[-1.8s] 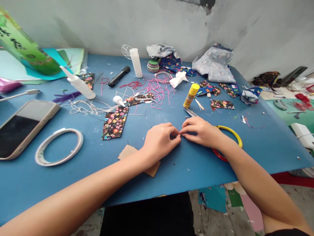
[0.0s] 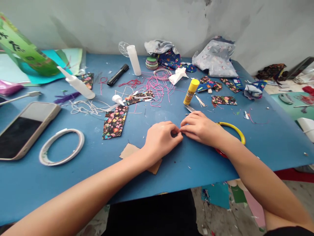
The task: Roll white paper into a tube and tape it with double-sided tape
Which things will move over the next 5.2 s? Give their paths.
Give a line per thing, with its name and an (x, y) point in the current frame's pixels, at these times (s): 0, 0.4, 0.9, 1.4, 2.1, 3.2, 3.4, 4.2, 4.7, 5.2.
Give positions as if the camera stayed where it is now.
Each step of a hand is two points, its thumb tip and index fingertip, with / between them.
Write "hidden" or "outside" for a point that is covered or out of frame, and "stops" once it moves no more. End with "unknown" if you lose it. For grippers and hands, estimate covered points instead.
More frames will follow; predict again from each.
thin rolled white paper strip: (181, 132) (181, 132) (181, 130) (180, 130) (180, 129) (179, 126) (179, 124) (179, 128) stops

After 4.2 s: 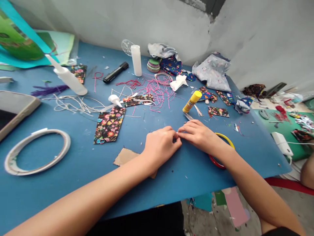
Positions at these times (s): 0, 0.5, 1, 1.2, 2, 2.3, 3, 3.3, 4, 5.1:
left hand: (177, 137)/(175, 139) (177, 137)/(175, 140) (177, 138)/(176, 139) (177, 137)/(175, 139) (177, 138)/(176, 138) (177, 136)/(176, 136) (178, 136)/(175, 137) (176, 135)/(175, 136) (175, 134)/(176, 134) (175, 133)/(175, 133)

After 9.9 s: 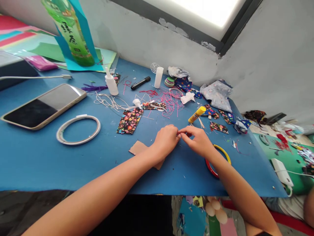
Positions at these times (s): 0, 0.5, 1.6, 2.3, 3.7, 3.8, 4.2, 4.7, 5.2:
right hand: (182, 134)/(178, 135) (183, 132)/(179, 132) (180, 133)/(179, 134) (190, 125)/(187, 127) (180, 132)/(177, 133) stops

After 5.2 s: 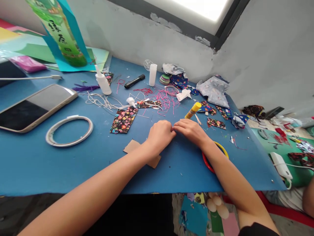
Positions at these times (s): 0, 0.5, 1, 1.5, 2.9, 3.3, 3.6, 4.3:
left hand: (172, 131)/(171, 133) (172, 131)/(171, 133) (172, 130)/(170, 133) (173, 130)/(168, 135) (173, 120)/(173, 119) (174, 122)/(175, 120) (173, 121)/(174, 121) (172, 123)/(174, 122)
right hand: (177, 129)/(173, 128) (177, 127)/(173, 128) (176, 127)/(171, 127) (175, 124)/(174, 126) (167, 129)/(175, 132) (167, 130)/(174, 133) (164, 130)/(174, 132) (164, 129)/(172, 131)

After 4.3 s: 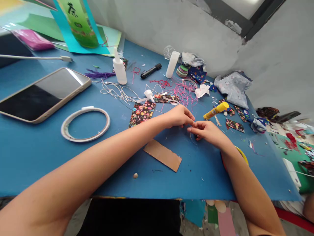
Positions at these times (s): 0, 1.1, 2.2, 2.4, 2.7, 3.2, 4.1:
thin rolled white paper strip: (192, 126) (189, 128) (188, 130) (187, 131) (187, 132) (190, 136) (193, 137)
left hand: (194, 124)/(195, 123) (189, 123)/(187, 116) (183, 129)/(183, 132) (183, 131)/(183, 133) (183, 134)/(184, 135) (187, 139)/(186, 141) (191, 136)/(188, 135)
right hand: (186, 130)/(192, 132) (185, 130)/(189, 133) (189, 130)/(191, 134) (189, 133)/(188, 134) (190, 134)/(187, 134) (191, 138)/(192, 141) (191, 142)/(193, 139)

